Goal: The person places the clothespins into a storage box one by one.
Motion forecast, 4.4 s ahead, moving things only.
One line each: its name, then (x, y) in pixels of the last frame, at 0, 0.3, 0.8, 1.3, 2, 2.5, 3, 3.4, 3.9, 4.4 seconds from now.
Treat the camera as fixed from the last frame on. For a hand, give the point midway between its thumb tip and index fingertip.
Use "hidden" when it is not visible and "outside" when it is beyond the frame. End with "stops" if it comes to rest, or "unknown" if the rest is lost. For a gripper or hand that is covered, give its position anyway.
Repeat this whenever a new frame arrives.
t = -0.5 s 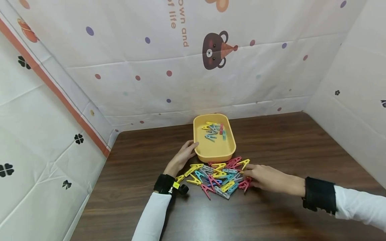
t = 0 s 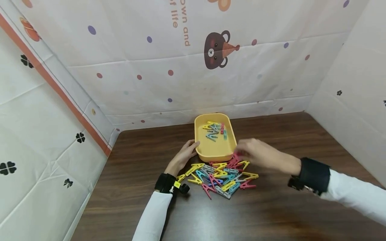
red clothespin: (236, 157) (214, 114) (208, 106) (211, 123) stops
right hand: (238, 159) (216, 118) (213, 110) (218, 125) (234, 139) (253, 187) (254, 189) (256, 196) unknown

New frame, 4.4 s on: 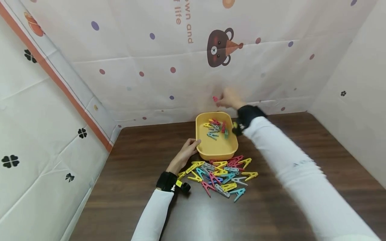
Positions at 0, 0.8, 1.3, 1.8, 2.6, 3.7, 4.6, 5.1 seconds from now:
teal clothespin: (238, 193) (238, 193) (238, 193) (237, 193) (222, 161) (214, 112) (222, 124) (222, 124)

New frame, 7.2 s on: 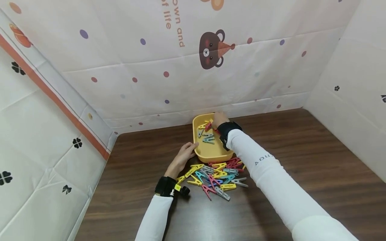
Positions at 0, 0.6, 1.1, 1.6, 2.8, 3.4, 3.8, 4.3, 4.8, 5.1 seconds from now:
yellow clothespin: (210, 123) (210, 133) stops
grey clothespin: (239, 181) (239, 181) (239, 185) hidden hidden (210, 128) hidden hidden hidden hidden
yellow clothespin: (243, 165) (243, 165) (243, 165) (243, 165) (243, 165) (243, 165) (243, 165) (251, 172) (253, 164) (215, 110)
right hand: (216, 123) (234, 160) (247, 185) unknown

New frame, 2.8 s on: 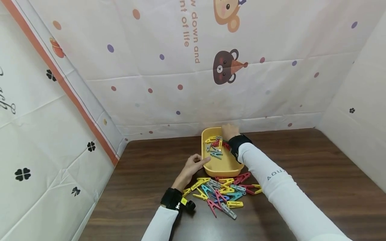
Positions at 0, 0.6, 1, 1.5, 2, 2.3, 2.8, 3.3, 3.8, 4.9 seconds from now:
yellow clothespin: (257, 189) (257, 189) (257, 189) (260, 189) (262, 180) (227, 124) (214, 137) stops
teal clothespin: (239, 189) (239, 189) (239, 189) (239, 189) (239, 189) (239, 189) (239, 189) (239, 189) (239, 189) (233, 167)
right hand: (226, 134) (224, 142) (251, 166) (262, 197) (266, 182) (230, 129) (219, 136) (220, 137) (237, 175) (237, 171)

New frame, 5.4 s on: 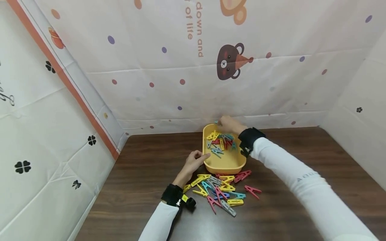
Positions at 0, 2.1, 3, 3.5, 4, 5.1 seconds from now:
red clothespin: (252, 191) hidden (220, 132) (215, 137) stops
red clothespin: (242, 176) (242, 176) (242, 176) (242, 176) (243, 176) (262, 190)

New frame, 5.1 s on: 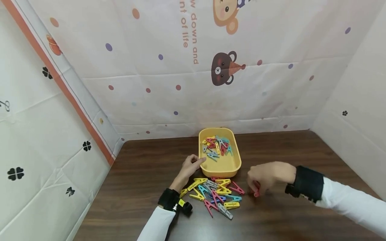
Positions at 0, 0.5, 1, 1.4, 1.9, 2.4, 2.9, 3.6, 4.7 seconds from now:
red clothespin: (256, 191) (213, 122) (210, 144) stops
red clothespin: (238, 188) (238, 188) (238, 188) (238, 188) (238, 188) (236, 188) (252, 194) (242, 101) (220, 140)
right hand: (261, 196) (214, 130) (215, 142) (215, 139) (233, 169) (240, 193) (254, 200) (241, 103) (223, 132)

